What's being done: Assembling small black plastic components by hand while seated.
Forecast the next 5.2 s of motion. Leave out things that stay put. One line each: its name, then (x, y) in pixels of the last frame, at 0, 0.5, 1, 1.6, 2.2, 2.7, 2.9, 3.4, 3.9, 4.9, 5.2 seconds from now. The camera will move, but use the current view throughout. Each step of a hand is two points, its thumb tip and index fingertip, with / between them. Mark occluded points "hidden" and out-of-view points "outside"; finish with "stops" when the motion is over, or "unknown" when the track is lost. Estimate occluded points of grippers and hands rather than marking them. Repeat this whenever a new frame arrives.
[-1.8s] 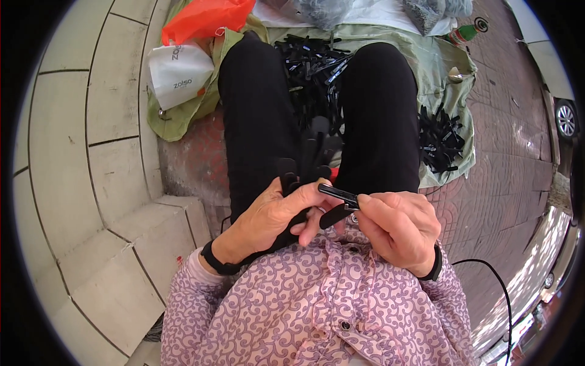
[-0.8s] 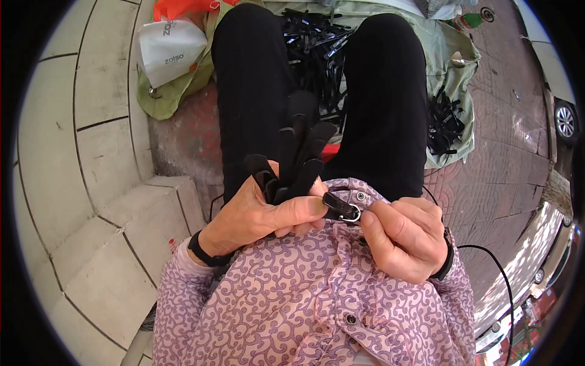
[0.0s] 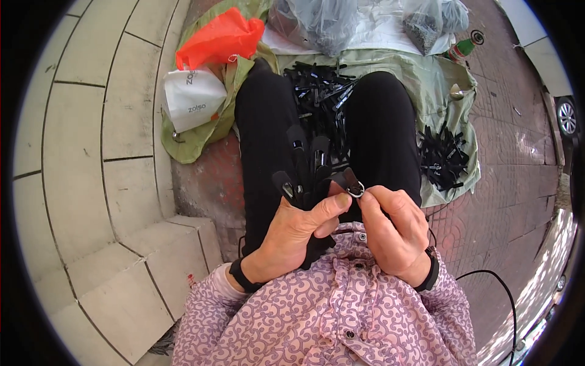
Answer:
bundle of black straps: (306, 176) (302, 170) (311, 176) (314, 185) (320, 210) (282, 190) (287, 201) (312, 178) (322, 183) (297, 168) (296, 161)
black strap with metal buckle: (350, 184) (343, 175) (356, 176) (357, 178) (353, 185) (299, 187) (309, 193) (349, 194) (354, 200) (407, 114) (407, 114)
left hand: (348, 199)/(342, 193) (344, 181)/(349, 177) (351, 189)/(351, 177) (346, 192)/(342, 183) (340, 198)/(344, 186) (332, 200)/(317, 201) (333, 205)/(318, 211) (344, 196)/(346, 190) (349, 211)/(347, 201) (316, 179)/(313, 176) (311, 172)/(302, 166)
right hand: (366, 216)/(369, 197) (355, 206)/(362, 187) (370, 181)/(362, 172) (370, 183)/(368, 188) (363, 184)/(366, 191) (337, 183)/(335, 181) (344, 186)/(338, 188) (370, 176)/(367, 179) (379, 183)/(379, 186) (390, 167)/(388, 166) (408, 155)/(405, 153)

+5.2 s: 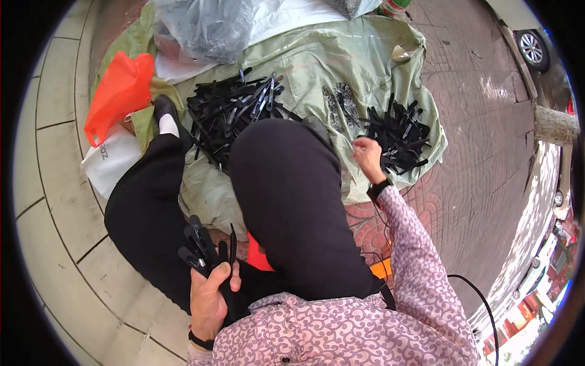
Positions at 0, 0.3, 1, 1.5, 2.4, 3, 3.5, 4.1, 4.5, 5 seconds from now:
bundle of black straps: (208, 254) (208, 246) (197, 247) (198, 248) (198, 251) (198, 279) (215, 302) (227, 288) (195, 285) (184, 291)
black strap: hidden hidden hidden hidden hidden hidden (227, 298) (253, 287) (279, 290) (274, 317)
small metal buckle: hidden hidden hidden hidden hidden (245, 292) (258, 327) (270, 314) (232, 294) (223, 302)
left hand: (226, 265)/(218, 252) (223, 257)/(216, 246) (228, 253)/(214, 240) (225, 255)/(211, 243) (227, 264)/(234, 253) (237, 300)/(239, 289) (245, 326)/(255, 313) (264, 311)/(264, 305) (224, 294)/(228, 288) (213, 301)/(220, 292)
right hand: (355, 147)/(351, 144) (350, 133)/(349, 123) (350, 125)/(352, 121) (360, 133)/(362, 128) (373, 134)/(369, 133) (249, 297)/(253, 293) (244, 297)/(238, 293) (255, 272)/(253, 272) (270, 250)/(259, 247) (256, 297)/(227, 286)

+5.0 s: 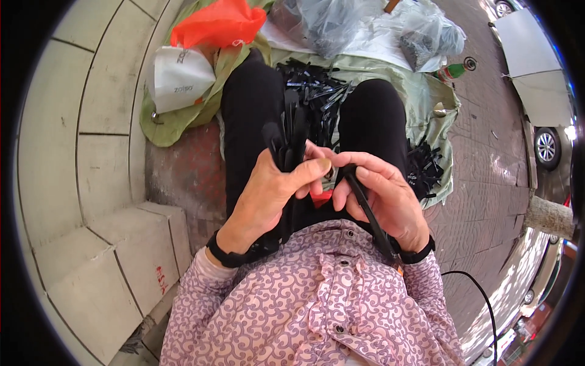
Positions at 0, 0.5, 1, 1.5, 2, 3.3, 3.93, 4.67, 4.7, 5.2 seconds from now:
bundle of black straps: (288, 151) (288, 135) (330, 129) (288, 135) (284, 140) (318, 147) (309, 159) (317, 181) (317, 182) (319, 224)
black strap: (364, 201) (337, 209) (360, 200) (380, 206) hidden (374, 200) (369, 206) (353, 214) (353, 215) (347, 244)
small metal buckle: (329, 170) (341, 163) (353, 157) (323, 159) (322, 171) (360, 176) (355, 186) (348, 213) (348, 214) (343, 245)
left hand: (326, 162)/(327, 163) (316, 154)/(318, 163) (347, 153)/(348, 163) (317, 152)/(320, 150) (319, 162)/(316, 158) (355, 165)/(353, 170) (352, 187)/(350, 172) (342, 204)/(332, 207) (342, 205)/(331, 208) (330, 240)/(321, 240)
right hand: (360, 173)/(335, 160) (333, 173)/(335, 158) (366, 176)/(355, 176) (383, 208)/(378, 210) unknown

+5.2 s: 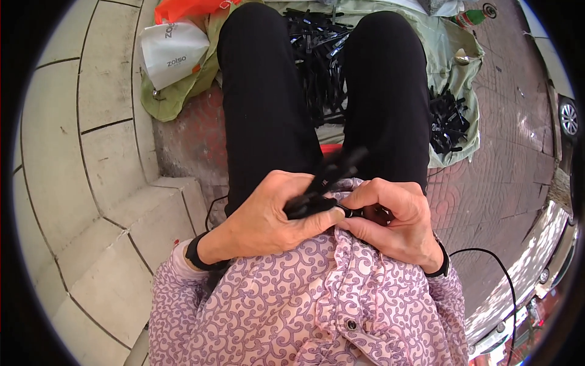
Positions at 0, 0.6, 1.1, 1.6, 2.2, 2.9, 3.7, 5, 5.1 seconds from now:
bundle of black straps: (318, 188) (305, 219) (302, 219) (303, 203) (303, 136) (326, 119) (337, 122) (331, 130) (332, 129)
black strap: (353, 212) (348, 241) (348, 242) (347, 232) (375, 176) (374, 174) (374, 190) (375, 194) (374, 195)
small metal buckle: (348, 212) (340, 239) (344, 241) (347, 232) (375, 175) (380, 171) (376, 176) stops
left hand: (331, 207)/(322, 206) (324, 246)/(320, 235) (325, 248)/(318, 240) (329, 232)/(320, 235) (356, 165)/(357, 152) (366, 153)/(351, 162) (374, 160)/(362, 167) stops
right hand: (343, 223)/(351, 209) (334, 247)/(342, 237) (338, 251)/(344, 239) (342, 243)/(349, 227) (387, 173)/(368, 160) (372, 183)/(383, 162) (370, 186)/(382, 172) stops

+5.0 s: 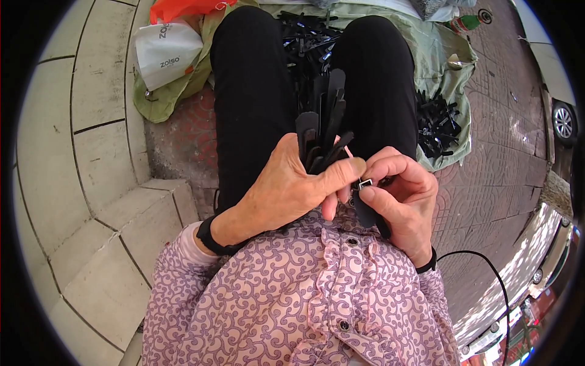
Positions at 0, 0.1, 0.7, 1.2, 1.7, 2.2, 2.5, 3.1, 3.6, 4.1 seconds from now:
bundle of black straps: (321, 135) (322, 135) (324, 134) (331, 139) (326, 163) (316, 223) (306, 217) (300, 223) (292, 220) (290, 215)
black strap: (364, 199) (363, 201) (364, 199) (366, 196) (363, 208) (352, 205) (350, 209) (348, 210) (341, 209) (342, 208)
small metal buckle: (366, 184) (366, 185) (371, 192) (375, 190) (367, 192) (357, 196) (351, 199) (348, 198) (342, 196) (342, 196)
left hand: (362, 167)/(352, 173) (362, 170)/(352, 175) (362, 167)/(354, 180) (364, 162)/(353, 181) (352, 176)/(344, 177) (350, 197)/(343, 193) (346, 209)/(342, 195) (340, 210)/(328, 200) (334, 207)/(329, 194) (335, 212)/(332, 194)
right hand: (362, 192)/(368, 179) (363, 192)/(368, 180) (362, 201)/(370, 188) (369, 197)/(376, 186) (363, 197)/(370, 186) (355, 200)/(362, 193) (354, 202)/(363, 195) (349, 202)/(354, 195) (348, 203)/(353, 193) (347, 200)/(351, 190)

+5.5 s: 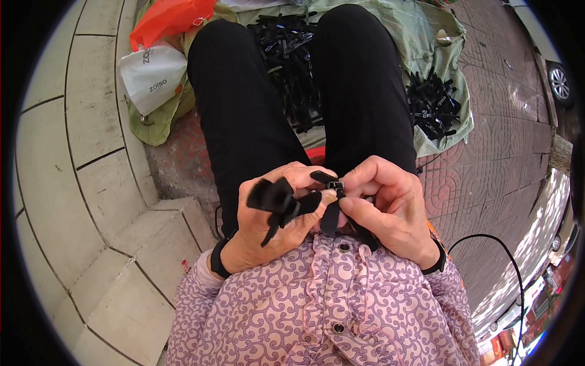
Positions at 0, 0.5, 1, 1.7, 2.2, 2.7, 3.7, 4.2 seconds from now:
bundle of black straps: (279, 203) (262, 193) (265, 204) (266, 183) (255, 184) (288, 179) (293, 189) (313, 206)
black strap: (333, 194) (328, 193) (330, 201) (321, 205) (312, 215) (322, 218) (317, 213) hidden
small metal buckle: (335, 186) (331, 188) (336, 194) (328, 208) (328, 218) (331, 216) (331, 212) hidden
left hand: (331, 197)/(324, 177) (325, 196)/(328, 174) (329, 205)/(332, 180) (315, 220)/(325, 175) (306, 217)/(317, 180) (322, 207)/(330, 222) (338, 243)/(342, 205) (332, 265)/(337, 248)
right hand: (345, 201)/(342, 187) (342, 202)/(342, 195) (345, 198)/(347, 197) (340, 212)/(343, 205) (346, 227)/(345, 216) (347, 223)/(345, 209) (344, 221)/(357, 207) (344, 247)/(354, 235)

